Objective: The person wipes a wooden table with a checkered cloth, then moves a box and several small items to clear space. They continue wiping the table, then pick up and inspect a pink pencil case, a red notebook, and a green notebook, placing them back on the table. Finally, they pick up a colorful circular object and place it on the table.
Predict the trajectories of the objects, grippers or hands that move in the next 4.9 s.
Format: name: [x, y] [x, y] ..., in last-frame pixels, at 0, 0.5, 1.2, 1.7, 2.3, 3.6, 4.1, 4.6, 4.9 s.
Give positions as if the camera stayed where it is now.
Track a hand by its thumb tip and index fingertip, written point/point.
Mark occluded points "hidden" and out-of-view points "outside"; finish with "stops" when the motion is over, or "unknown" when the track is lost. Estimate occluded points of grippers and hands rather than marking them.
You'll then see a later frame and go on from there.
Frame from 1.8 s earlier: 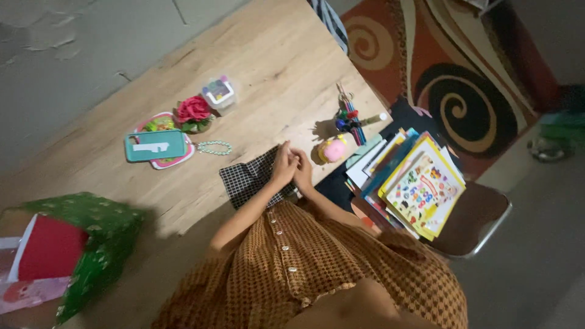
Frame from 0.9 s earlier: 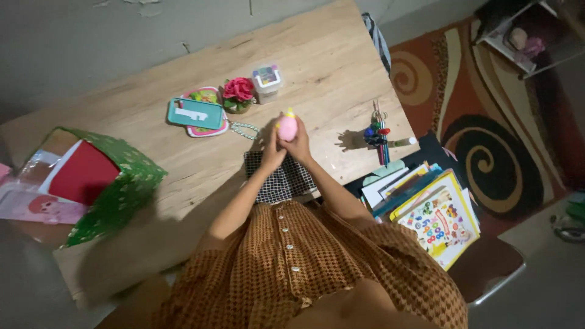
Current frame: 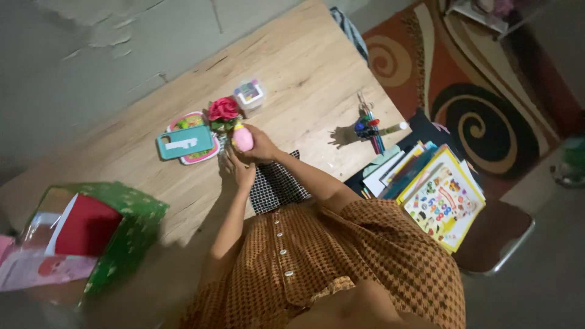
cup of markers: [365, 128] [365, 128] [315, 121] [267, 122] stops
bunch of pencils and scissors: [372, 128] [372, 128] [372, 128] [372, 128] [372, 128] [321, 118] [284, 121] [297, 123] [297, 123]
small bottle with white cap: [394, 129] [394, 129] [394, 129] [394, 129] [394, 129] [394, 129] [394, 129] [394, 129] [379, 130]
left hand: [251, 163]/[227, 145] [305, 152]/[297, 130] [311, 139]/[302, 119] [277, 145]/[257, 130] [296, 153]/[277, 138] [326, 148]/[319, 126] [289, 137]/[284, 132] [341, 160]/[344, 145] [352, 147]/[353, 128]
right hand: [239, 155]/[239, 123] [330, 147]/[345, 142] [306, 131]/[317, 111] [263, 137]/[266, 112] [298, 133]/[303, 115] [324, 131]/[326, 117] [284, 133]/[288, 114] [382, 136]/[404, 132] [370, 134]/[375, 122]

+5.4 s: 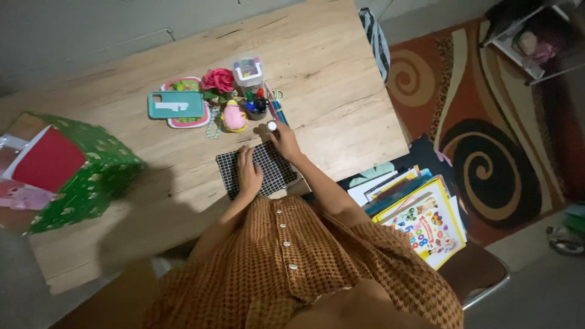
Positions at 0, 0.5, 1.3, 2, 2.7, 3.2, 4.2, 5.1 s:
small bottle with white cap: [273, 129] [262, 120] stops
black checkered cloth: [257, 170] [252, 175] [329, 148] [312, 72] [287, 20] [336, 2] [372, 104] [305, 180]
left hand: [256, 164]/[254, 147] [252, 183]/[255, 164] [322, 161]/[325, 147] [308, 85]/[301, 71] [285, 30]/[272, 25] [333, 19]/outside [368, 118]/[371, 99] [300, 204]/[305, 183]
right hand: [265, 133]/[269, 124] [266, 147]/[272, 134] [325, 144]/[331, 129] [305, 73]/[300, 59] [280, 24]/[271, 9] [330, 6]/outside [368, 107]/[382, 92] [303, 188]/[310, 170]

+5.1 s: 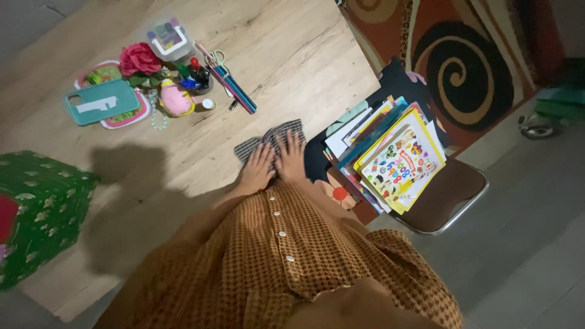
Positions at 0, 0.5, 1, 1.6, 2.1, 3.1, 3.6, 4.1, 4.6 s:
black checkered cloth: [271, 146] [287, 130] [346, 83] outside outside [329, 62] [278, 120] [225, 156] [224, 153]
left hand: [275, 171]/[274, 148] [284, 147]/[282, 123] [342, 92]/[344, 66] [287, 14]/outside outside [324, 70]/[322, 44] [278, 139]/[269, 111] [226, 172]/[213, 146] [219, 166]/[211, 148]
right hand: [272, 155]/[275, 134] [281, 126]/[293, 105] [343, 73]/[364, 56] outside outside [324, 48]/[341, 29] [268, 115]/[287, 91] [213, 167]/[218, 136] [206, 151]/[199, 138]

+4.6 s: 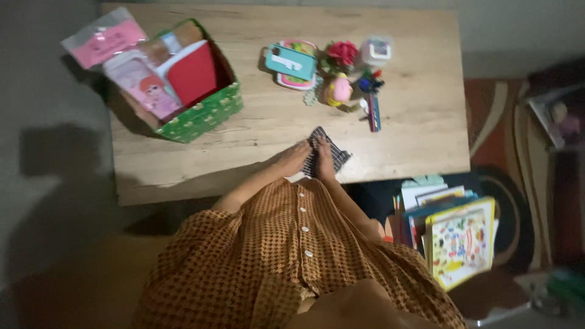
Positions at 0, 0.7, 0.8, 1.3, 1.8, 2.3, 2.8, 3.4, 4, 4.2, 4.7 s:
black checkered cloth: [324, 154] [206, 68] [215, 64] [239, 86] [306, 115] [309, 118] [317, 123] [313, 124] [316, 125] [321, 134] [325, 134]
green patterned box: [183, 84] [183, 84] [175, 73] [197, 81] [269, 99] [272, 97] [270, 96] [270, 95] [275, 98] [283, 108] [286, 112]
left hand: [309, 162]/[314, 145] [183, 101]/[177, 90] [158, 104]/[134, 88] [175, 120]/[159, 107] [242, 140]/[240, 129] [245, 143]/[244, 133] [245, 143]/[241, 128] [242, 128]/[213, 107] [246, 134]/[224, 122] [255, 139]/[236, 122] [255, 144]/[237, 130]
right hand: [318, 143]/[315, 132] [210, 58]/[215, 42] [206, 62]/[220, 47] [242, 86]/[245, 80] [310, 117]/[313, 109] [312, 119]/[319, 109] [322, 126]/[327, 113] [318, 123]/[320, 108] [316, 125]/[323, 123] [324, 135]/[331, 132] [325, 137]/[334, 136]

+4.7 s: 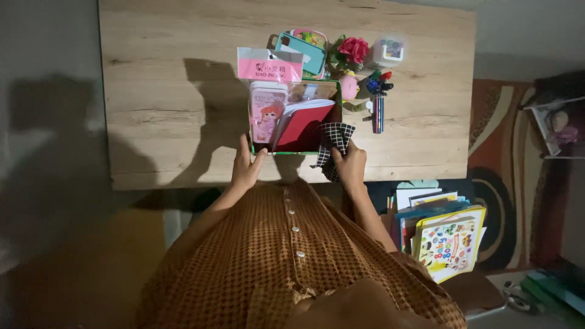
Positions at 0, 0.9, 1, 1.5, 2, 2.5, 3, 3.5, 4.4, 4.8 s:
black checkered cloth: [334, 147] [344, 159] [343, 160] [350, 158] [377, 143] [343, 124] [356, 122] [379, 118] [339, 123] [387, 125]
green patterned box: [295, 118] [311, 132] [313, 130] [323, 124] [329, 130] [333, 134] stops
pink packaged pencil case: [268, 112] [268, 112] [268, 112] [268, 112] [268, 112] [268, 112] [268, 112] [306, 114] [313, 132] [315, 143]
left hand: [263, 152]/[245, 135] [273, 159]/[259, 135] [276, 154]/[262, 129] [283, 148]/[269, 124] [287, 135]/[277, 103] [287, 129]/[287, 113] [289, 99]/[275, 74] [311, 109]/[289, 76] [318, 93]/[304, 58] [323, 121]/[310, 86]
right hand: [333, 150]/[342, 149] [345, 166]/[351, 165] [345, 167]/[351, 165] [353, 164]/[359, 161] [386, 149]/[402, 132] [344, 121]/[333, 108] [372, 130]/[380, 114] [412, 133]/[401, 112] [315, 137]/[345, 112] [401, 148]/[392, 131]

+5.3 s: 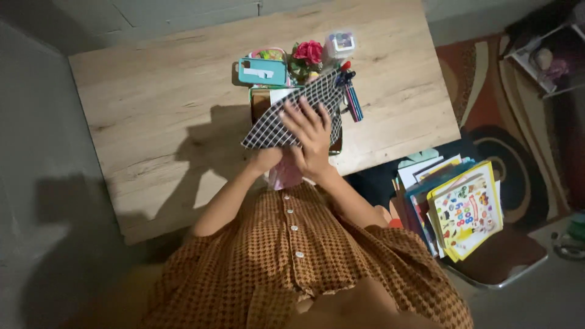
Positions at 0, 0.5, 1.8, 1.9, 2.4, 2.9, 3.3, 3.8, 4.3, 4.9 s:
black checkered cloth: [297, 114] [308, 117] [290, 110] [304, 125] [308, 115] [275, 131] [275, 148] [286, 130] [301, 98] [326, 133]
pink packaged pencil case: [285, 151] [287, 142] [280, 121] [275, 116] [290, 105] [286, 108] [274, 97] [285, 103] [298, 114] [308, 95]
left hand: [301, 141]/[288, 135] [290, 132]/[286, 114] [266, 75]/[251, 69] [249, 69]/[247, 76] [267, 95]/[231, 73] [279, 123]/[288, 116] [254, 98]/[278, 99] [268, 102]/[283, 109] [285, 127]/[295, 122] [287, 117]/[279, 83]
right hand: [290, 146]/[279, 113] [289, 143]/[298, 124] [296, 130]/[306, 94] [296, 145]/[301, 120] [293, 138]/[313, 108] [280, 154]/[283, 113] [275, 180]/[275, 134] [291, 132]/[309, 93] [310, 112]/[322, 75] [297, 140]/[308, 128]

